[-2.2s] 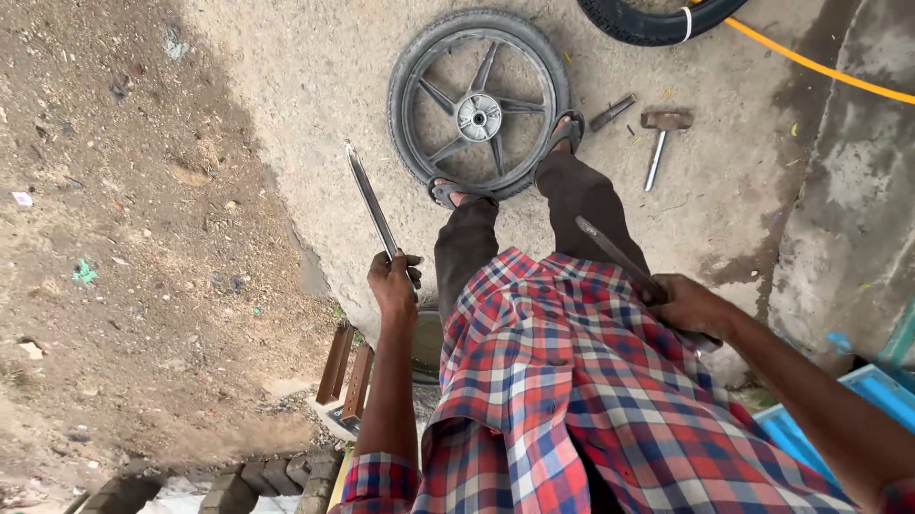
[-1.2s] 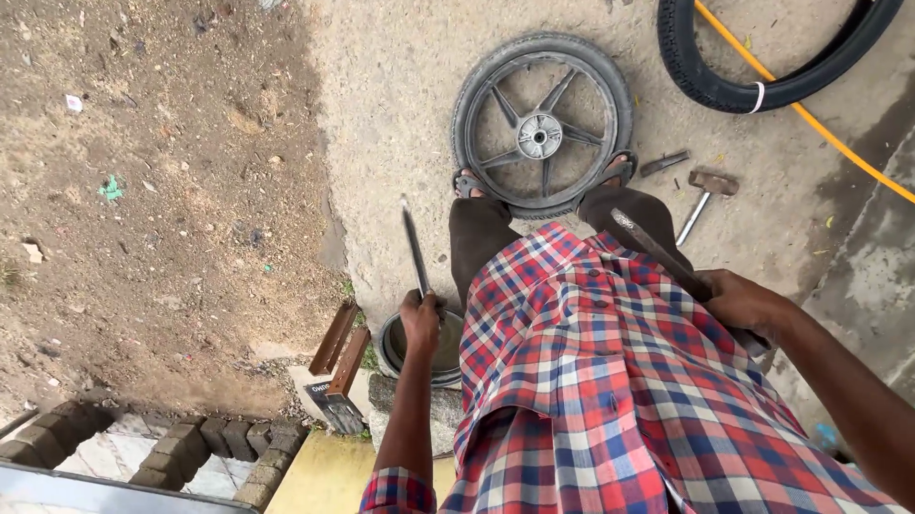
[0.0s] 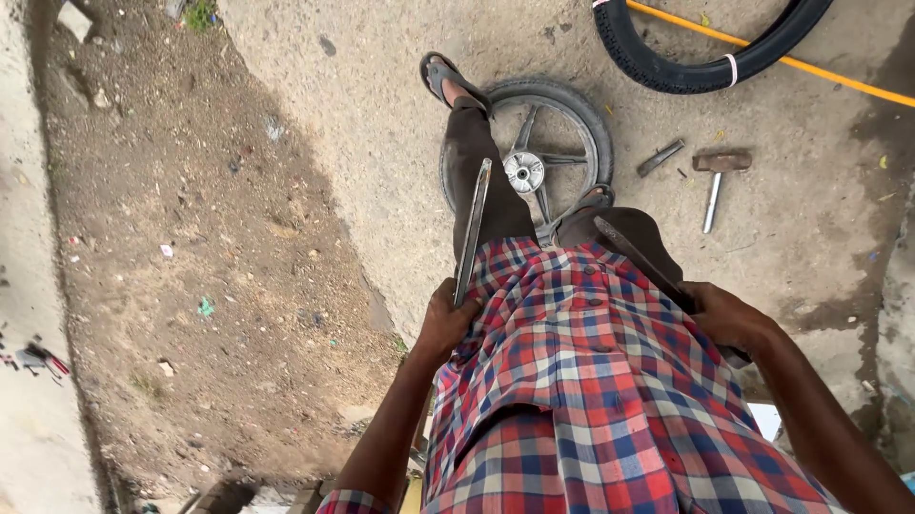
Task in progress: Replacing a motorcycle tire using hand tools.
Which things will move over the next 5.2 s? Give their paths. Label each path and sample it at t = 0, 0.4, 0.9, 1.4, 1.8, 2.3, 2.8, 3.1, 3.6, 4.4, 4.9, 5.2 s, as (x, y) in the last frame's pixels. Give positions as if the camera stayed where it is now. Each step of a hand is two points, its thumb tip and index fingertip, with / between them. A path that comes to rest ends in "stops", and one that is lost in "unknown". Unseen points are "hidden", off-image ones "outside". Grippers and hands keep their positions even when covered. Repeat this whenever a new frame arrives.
shiny steel tire lever: (472, 236) (476, 226) (454, 214) (463, 217) (471, 212) (498, 234) (486, 216) (509, 139) (524, 138) (556, 131) (576, 120) (604, 142)
dark flat rusty tire lever: (665, 283) (655, 294) (640, 265) (628, 290) (634, 286) (645, 303) (620, 284) (603, 201) (580, 182) (538, 149) (544, 144) (544, 144)
left hand: (476, 304)/(466, 297) (473, 292)/(470, 279) (459, 286)/(453, 282) (453, 274)/(455, 256) (466, 277)/(465, 263) (491, 298)/(489, 278) (475, 265)/(466, 267) (506, 174)/(501, 183) (526, 156)/(525, 165) (550, 150)/(545, 157) (562, 154)/(559, 162) (559, 155)/(555, 161)
right hand: (666, 323)/(663, 303) (657, 327)/(662, 302) (641, 292)/(649, 275) (627, 309)/(634, 295) (638, 310)/(645, 294) (648, 325)/(657, 315) (629, 285)/(627, 282) (600, 212)/(613, 189) (579, 168)/(593, 161) (551, 146)/(547, 145) (572, 137)/(571, 147) (606, 161)/(610, 160)

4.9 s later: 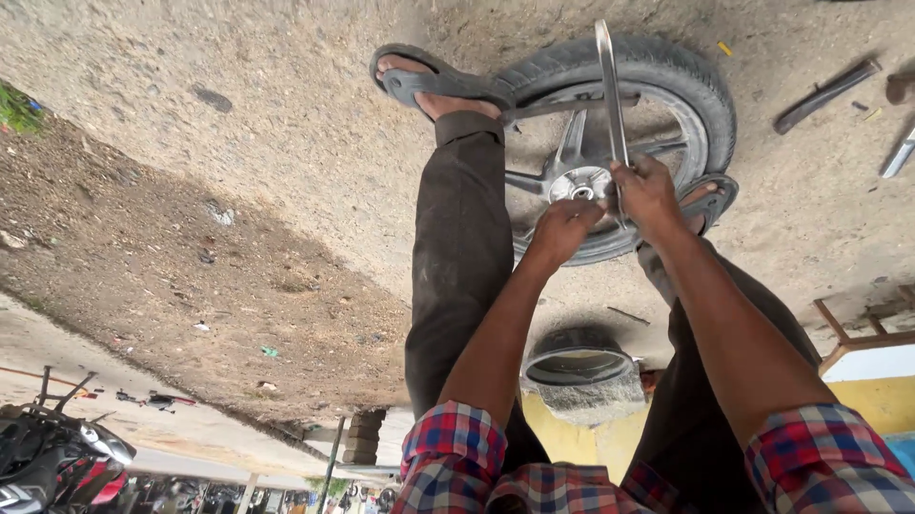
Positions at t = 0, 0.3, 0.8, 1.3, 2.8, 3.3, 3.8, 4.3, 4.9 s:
shiny steel tire lever: (615, 121) (673, 145) (668, 125) (683, 116) (684, 113) (676, 120) (687, 121) (676, 121) (664, 121)
dark flat rusty tire lever: (550, 107) (550, 107) (544, 107) (565, 149) (481, 96) (491, 104) (527, 124) (528, 109) (516, 116)
left hand: (599, 210)/(595, 207) (591, 161)/(584, 163) (591, 98)/(568, 112) (587, 163)/(581, 162) (505, 101)/(477, 84) (506, 103)/(503, 96) (530, 135)/(517, 128) (532, 105)/(517, 90) (520, 121)/(510, 116)
right hand: (613, 166)/(612, 174) (680, 196)/(687, 174) (674, 192)/(686, 147) (682, 177)/(697, 133) (679, 169)/(693, 137) (689, 173)/(701, 132) (690, 170)/(704, 140) (687, 146)/(698, 139) (668, 149)/(682, 138)

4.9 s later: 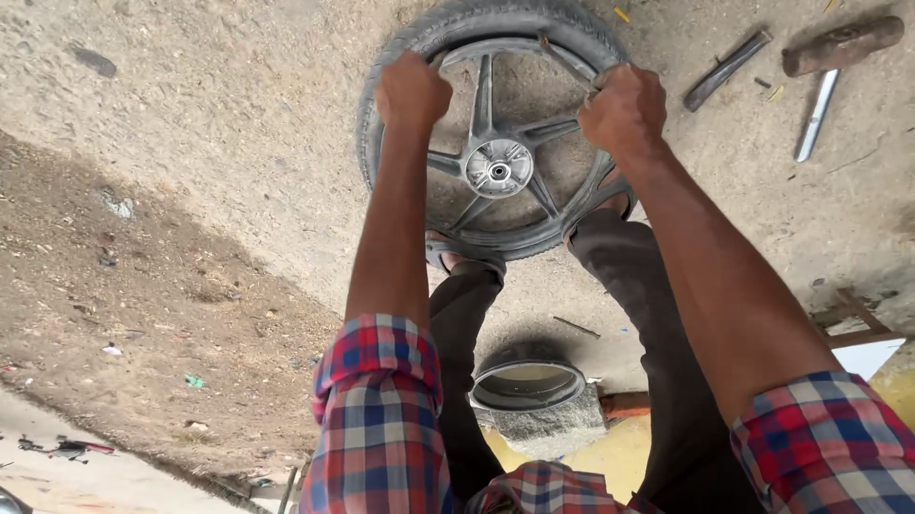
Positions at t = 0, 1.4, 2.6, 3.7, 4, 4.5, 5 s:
shiny steel tire lever: (579, 76) (573, 47) outside (487, 58) (482, 51) (524, 76) (591, 113)
dark flat rusty tire lever: (423, 74) (413, 97) (399, 104) (414, 94) (410, 90) (425, 112) (440, 86)
left hand: (430, 82)/(422, 79) (421, 108)/(418, 114) (411, 128)/(410, 131) (419, 114)/(424, 124) (417, 124)/(418, 122) (426, 149)/(422, 141) (449, 131)/(431, 117)
right hand: (586, 106)/(600, 95) (578, 77)/(595, 69) outside (494, 93)/(523, 100) (502, 92)/(522, 93) (545, 129)/(558, 130) (616, 127)/(624, 122)

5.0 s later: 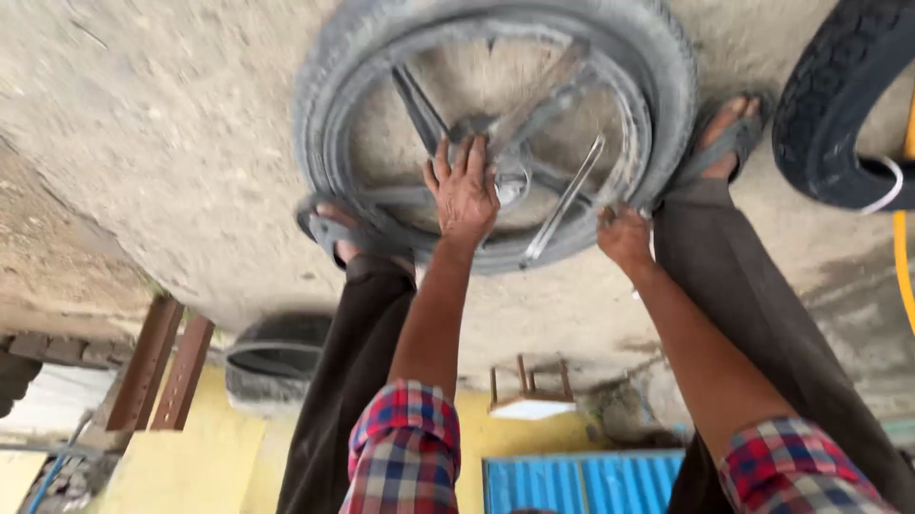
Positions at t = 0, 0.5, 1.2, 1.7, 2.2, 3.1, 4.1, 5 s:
shiny steel tire lever: (563, 201) (569, 214) (666, 231) (718, 198) (745, 146) (723, 222) (582, 214) (738, 208)
dark flat rusty tire lever: (518, 114) (528, 131) (513, 153) (506, 164) (516, 165) (510, 174) (523, 163) (569, 179)
left hand: (491, 167)/(481, 135) (497, 181)/(488, 154) (500, 170)/(485, 154) (557, 144)/(502, 105) (562, 153)/(507, 119) (550, 148)/(520, 113) (563, 155)/(536, 114) (673, 201)/(609, 165)
right hand: (577, 231)/(582, 229) (575, 195)/(583, 214) (657, 219)/(654, 202) (729, 241)/(743, 194) (752, 152)/(771, 135) (737, 256)/(744, 273) (558, 253)/(566, 264) (779, 220)/(797, 212)

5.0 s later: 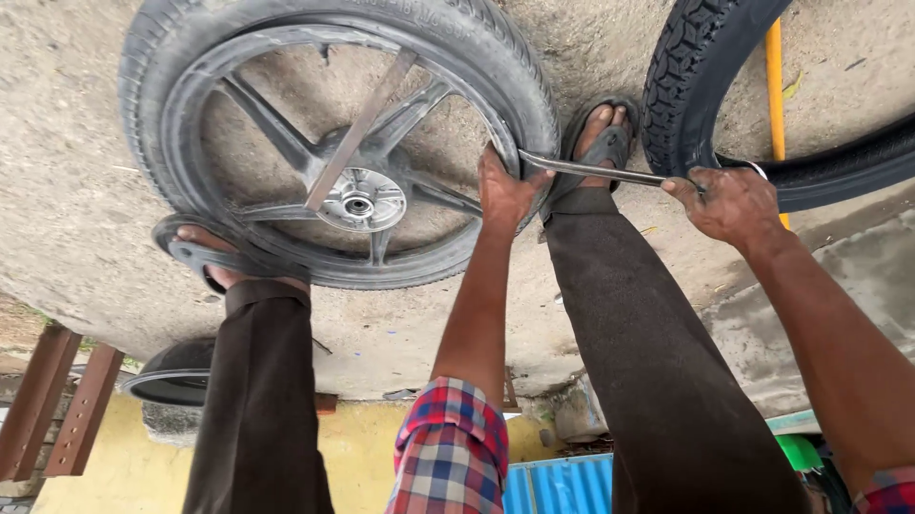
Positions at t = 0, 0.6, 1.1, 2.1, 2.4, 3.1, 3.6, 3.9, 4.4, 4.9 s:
shiny steel tire lever: (629, 176) (601, 203) (564, 252) (553, 268) (606, 249) (603, 228) (486, 231) (574, 234) (552, 270) (563, 254)
left hand: (552, 169)/(492, 136) (556, 172)/(503, 155) (575, 206)/(573, 215) (547, 229)/(530, 219) (580, 214)/(550, 221) (583, 205)/(565, 214) (505, 222)/(501, 219) (435, 243)/(423, 209) (290, 414)/(291, 378) (262, 431)/(260, 402)
right hand: (663, 186)/(690, 177) (634, 220)/(654, 245) (559, 279)/(557, 301) (581, 300)/(590, 290) (637, 269)/(653, 280) (626, 248)/(652, 272) (457, 273)/(451, 276) (552, 279)/(563, 278) (556, 314)/(569, 292) (572, 281)/(586, 269)

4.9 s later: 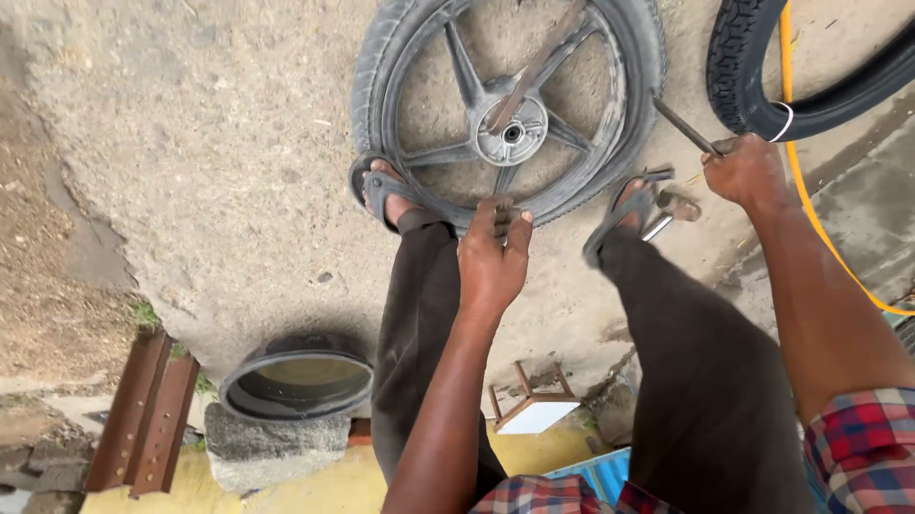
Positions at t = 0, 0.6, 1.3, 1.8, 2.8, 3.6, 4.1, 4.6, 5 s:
shiny steel tire lever: (695, 137) (652, 231) (637, 231) (600, 205) (602, 258) (535, 210) (529, 287) (505, 290) (531, 305)
left hand: (524, 214)/(507, 200) (583, 279)/(566, 269) (639, 213)/(614, 211) (596, 196)/(586, 194) (603, 240)/(568, 239) (539, 221)/(535, 216) (544, 285)/(532, 279) (522, 279)/(498, 275) (534, 287)/(506, 275)
right hand: (707, 156)/(714, 150) (670, 256)/(672, 265) (659, 253)/(656, 260) (579, 243)/(580, 245) (629, 271)/(624, 293) (517, 226)/(513, 232) (514, 334)/(507, 335) (521, 315)/(514, 335) (539, 318)/(538, 336)

